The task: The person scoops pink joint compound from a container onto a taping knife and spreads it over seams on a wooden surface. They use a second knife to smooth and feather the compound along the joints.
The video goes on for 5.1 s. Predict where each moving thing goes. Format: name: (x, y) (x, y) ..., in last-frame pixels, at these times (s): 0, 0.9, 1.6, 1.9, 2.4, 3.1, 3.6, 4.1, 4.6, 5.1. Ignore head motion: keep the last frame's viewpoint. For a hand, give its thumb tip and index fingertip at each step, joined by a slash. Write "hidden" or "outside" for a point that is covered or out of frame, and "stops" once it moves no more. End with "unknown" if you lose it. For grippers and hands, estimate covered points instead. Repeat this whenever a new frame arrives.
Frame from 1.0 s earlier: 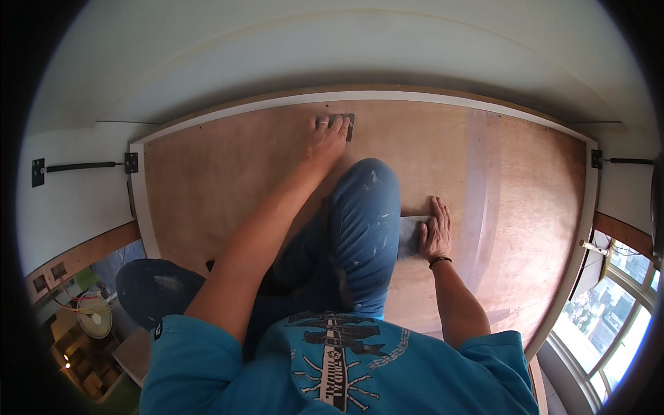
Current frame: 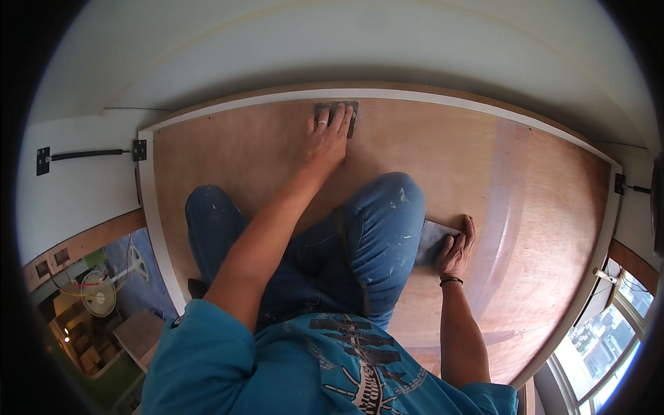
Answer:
small metal putty scraper: (336, 118) (333, 132) (210, 133) (214, 127) (211, 125) (136, 191) hidden (88, 312) (128, 242) (174, 157)
wide metal taping knife blade: (438, 244) (435, 245) (458, 237) (459, 235) (459, 235) (484, 232) (199, 158) (121, 224) (164, 166) (266, 142)
left hand: (333, 135)/(347, 109) (323, 143)/(342, 123) (203, 147)/(209, 125) (209, 142)/(216, 120) (203, 140)/(211, 119) (129, 200)/(128, 182) unknown
right hand: (451, 235)/(458, 227) (450, 234)/(455, 231) (459, 234)/(473, 221) (458, 235)/(474, 222) (458, 236)/(474, 221) (505, 241)/(510, 231) (195, 145)/(187, 120) (109, 205)/(98, 185) (164, 184)/(187, 117) (274, 129)/(276, 122)

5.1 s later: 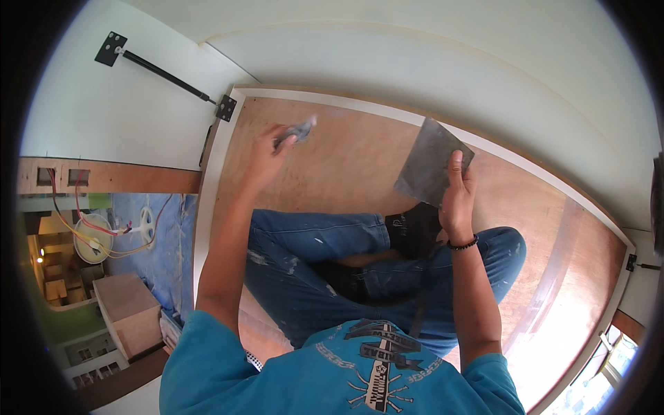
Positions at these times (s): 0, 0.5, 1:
small metal putty scraper: (296, 133) (323, 121) (324, 130)
left hand: (293, 138)/(297, 125) (309, 131)/(331, 113) (309, 137)/(330, 121)

